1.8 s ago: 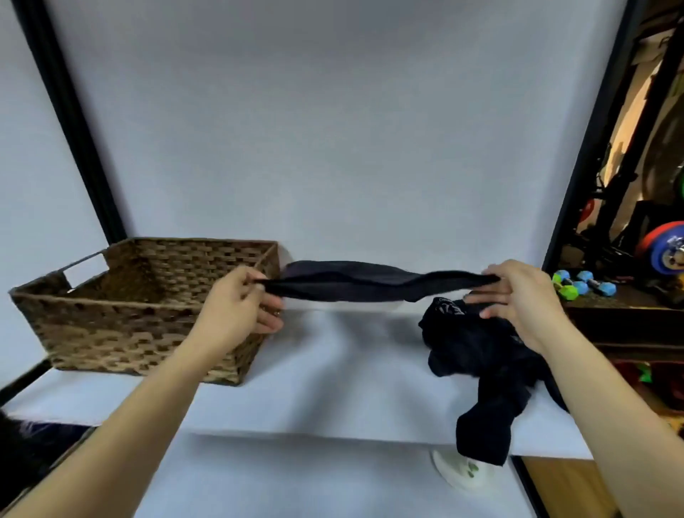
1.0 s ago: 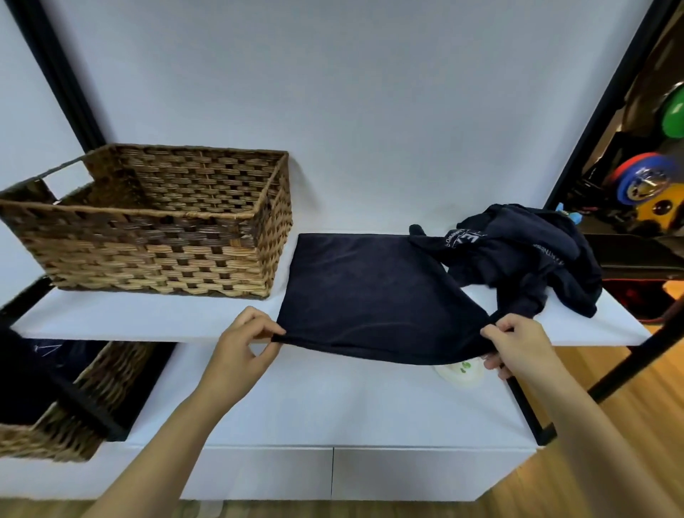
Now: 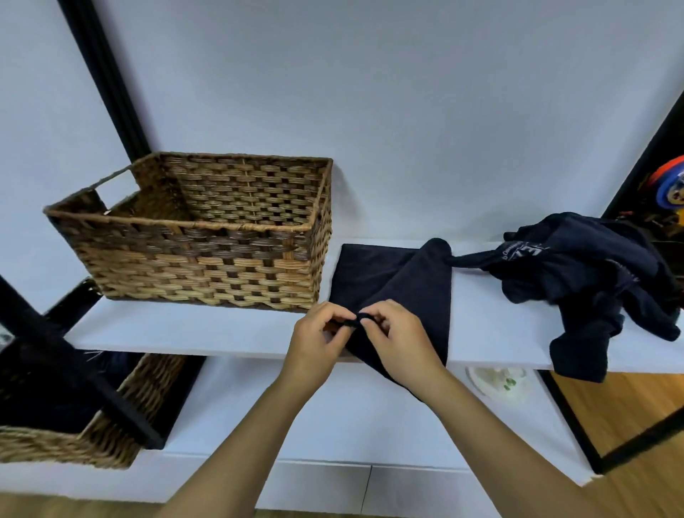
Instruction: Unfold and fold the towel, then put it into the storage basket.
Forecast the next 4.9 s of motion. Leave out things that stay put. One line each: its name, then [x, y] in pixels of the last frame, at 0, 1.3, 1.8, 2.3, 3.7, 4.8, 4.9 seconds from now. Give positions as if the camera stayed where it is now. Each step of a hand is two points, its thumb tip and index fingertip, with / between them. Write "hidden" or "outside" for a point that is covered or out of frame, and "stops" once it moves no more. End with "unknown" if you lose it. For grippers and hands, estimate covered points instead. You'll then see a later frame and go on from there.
navy towel with white logo: [398, 290] [405, 298] [412, 304] [412, 306] [416, 314] stops
left hand: [346, 327]/[354, 319] [354, 314]/[367, 302] [367, 315]/[379, 303] [363, 312]/[374, 303] [381, 324]/[383, 325] [377, 322]/[381, 321] [377, 322]/[381, 320]
right hand: [365, 318]/[358, 316] [448, 379]/[417, 359] [454, 390]/[467, 387] [461, 368]/[468, 366] [488, 351]/[484, 359] [496, 354]/[511, 363] [505, 363]/[516, 365]

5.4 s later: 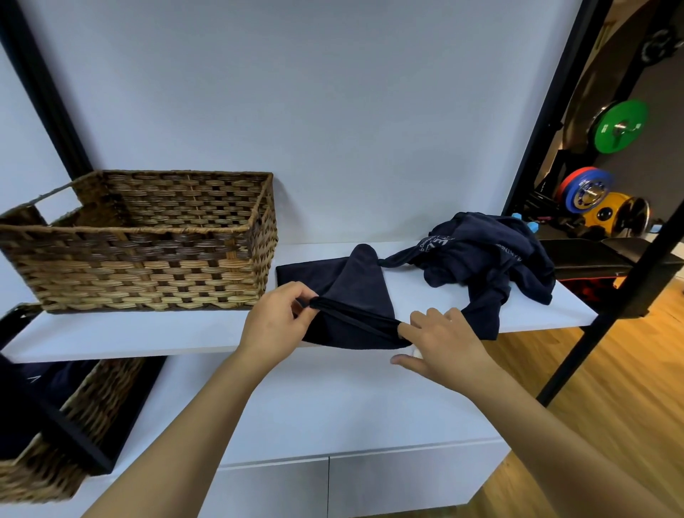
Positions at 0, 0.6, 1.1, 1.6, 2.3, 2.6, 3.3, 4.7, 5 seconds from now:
navy towel with white logo: [347, 299] [331, 254] [317, 228] [329, 239] [360, 236] [353, 251] [340, 278] stops
left hand: [317, 304]/[320, 304] [294, 134]/[296, 136] [275, 122]/[287, 123] [269, 128]/[265, 120] [282, 137]/[276, 126] [302, 146]/[296, 135] [297, 329]/[312, 318] [309, 316]/[301, 325] [354, 338]/[364, 325]
right hand: [401, 358]/[414, 344] [400, 170]/[425, 188] [383, 165]/[415, 180] [383, 140]/[415, 154] [411, 119]/[403, 138] [399, 141]/[393, 150] [389, 328]/[377, 313] [375, 317]/[391, 326] [373, 314]/[386, 315]

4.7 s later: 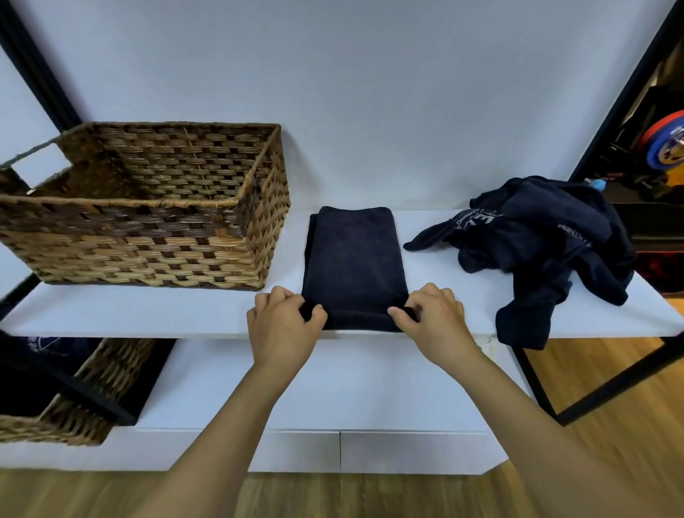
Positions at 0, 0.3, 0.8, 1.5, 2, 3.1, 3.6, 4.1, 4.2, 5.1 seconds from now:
left hand: [315, 303]/[306, 312] [364, 336]/[377, 321] [335, 333]/[344, 312] [333, 307]/[332, 310] [322, 307]/[345, 294] [338, 289]/[348, 285] [365, 305]/[357, 301] [363, 302]/[359, 290] [362, 309]/[355, 293] [360, 306]/[351, 290]
right hand: [392, 309]/[411, 322] [390, 306]/[406, 308] [399, 301]/[397, 301] [395, 309]/[402, 312] [395, 297]/[395, 294] [387, 285]/[390, 294] [374, 313]/[381, 293] [374, 290]/[373, 294] [376, 282]/[374, 293] [377, 277]/[384, 290]

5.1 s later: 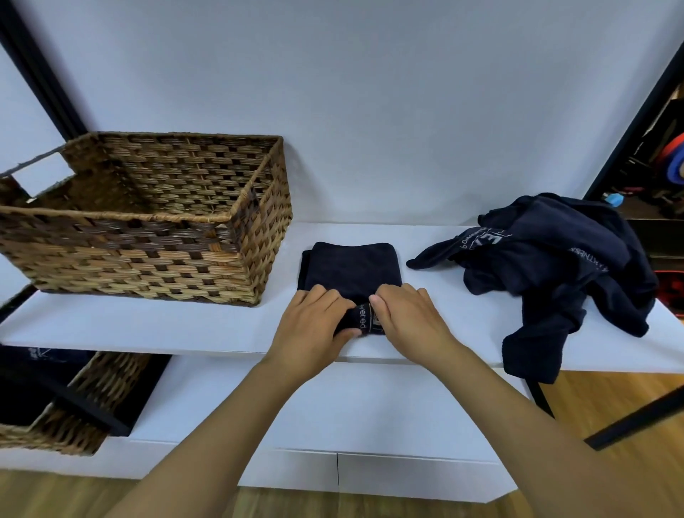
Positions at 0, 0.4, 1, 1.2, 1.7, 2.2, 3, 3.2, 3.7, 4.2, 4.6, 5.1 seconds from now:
navy towel with white logo: [354, 284] [355, 289] [359, 288] [361, 291] [361, 293] [365, 299] [365, 300] [360, 297] [366, 304] [364, 297] [362, 281] [353, 254]
left hand: [358, 327]/[349, 309] [359, 300]/[347, 315] [357, 285]/[340, 309] [353, 282]/[342, 296] [351, 278]/[334, 305] [351, 288]/[339, 306] [347, 276]/[336, 299] [350, 264]/[337, 290] [352, 273]/[338, 297] [365, 308]/[351, 292] [371, 299]/[344, 285] [354, 280]/[355, 236]
right hand: [376, 297]/[383, 311] [378, 303]/[389, 317] [380, 305]/[392, 314] [378, 289]/[391, 309] [371, 307]/[387, 313] [377, 272]/[390, 300] [375, 270]/[388, 295] [373, 285]/[388, 297] [374, 265]/[389, 292] [381, 265]/[389, 283] [374, 278]/[386, 284] [361, 240]/[344, 239]

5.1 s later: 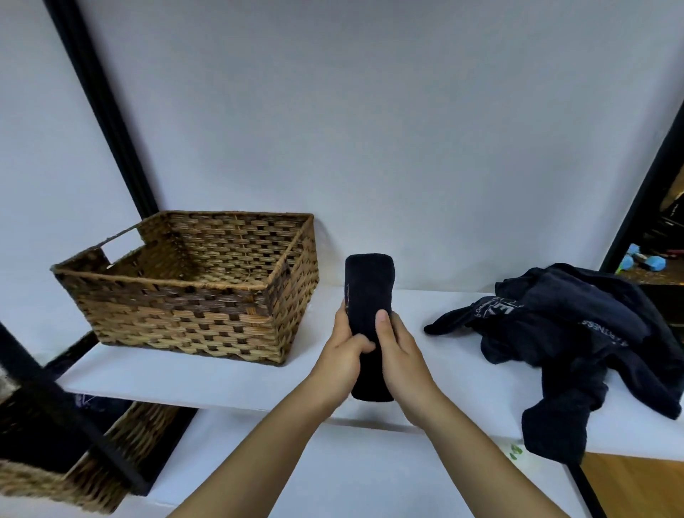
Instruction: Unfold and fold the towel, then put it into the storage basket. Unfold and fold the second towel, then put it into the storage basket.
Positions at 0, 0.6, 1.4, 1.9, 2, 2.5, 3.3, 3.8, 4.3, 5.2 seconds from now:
navy towel with white logo: [370, 323] [313, 296] [206, 230] [222, 261] [222, 274] [226, 275] [220, 273] [216, 276] [231, 275] [231, 275]
left hand: [370, 347]/[373, 306] [278, 308]/[310, 268] [168, 237]/[170, 217] [179, 260]/[184, 245] [182, 269]/[188, 256] [185, 263]/[197, 257] [190, 271]/[203, 253] [189, 271]/[205, 257] [193, 248]/[195, 242] [416, 227]/[424, 188]
right hand: [376, 311]/[362, 309] [289, 305]/[287, 281] [205, 242]/[209, 218] [214, 265]/[235, 255] [213, 275]/[236, 263] [214, 279]/[244, 273] [219, 279]/[227, 259] [219, 278]/[216, 259] [214, 251]/[220, 230] [455, 220]/[475, 189]

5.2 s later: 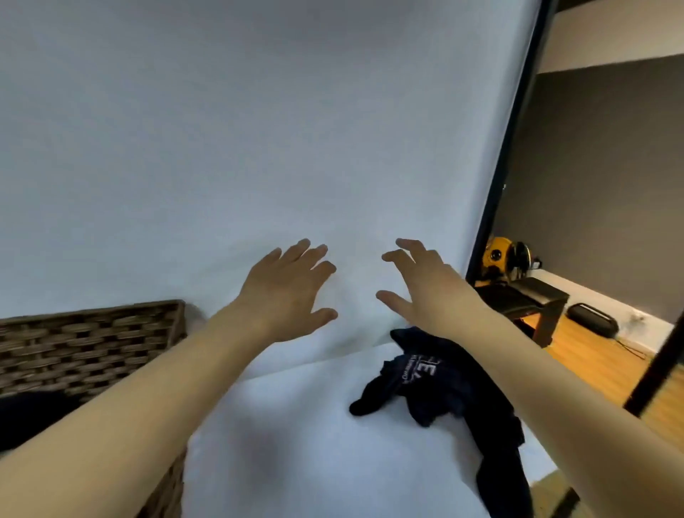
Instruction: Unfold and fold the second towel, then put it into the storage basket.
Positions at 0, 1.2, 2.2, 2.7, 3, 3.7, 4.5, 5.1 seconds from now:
navy towel with white logo: [470, 379] [496, 316] [448, 289] [417, 280] [386, 283] [363, 290] [353, 358] [346, 317]
left hand: [340, 306]/[336, 257] [444, 287]/[442, 295] [390, 234]/[380, 229] [391, 233]/[380, 235] [351, 213]/[339, 219] [319, 245]/[301, 289] [274, 311]/[286, 322] [203, 238]/[211, 244]
right hand: [379, 292]/[386, 255] [497, 291]/[494, 289] [442, 235]/[440, 243] [408, 291]/[401, 280] [410, 262]/[381, 280] [364, 266]/[359, 281] [380, 302]/[372, 311] [406, 251]/[393, 267]

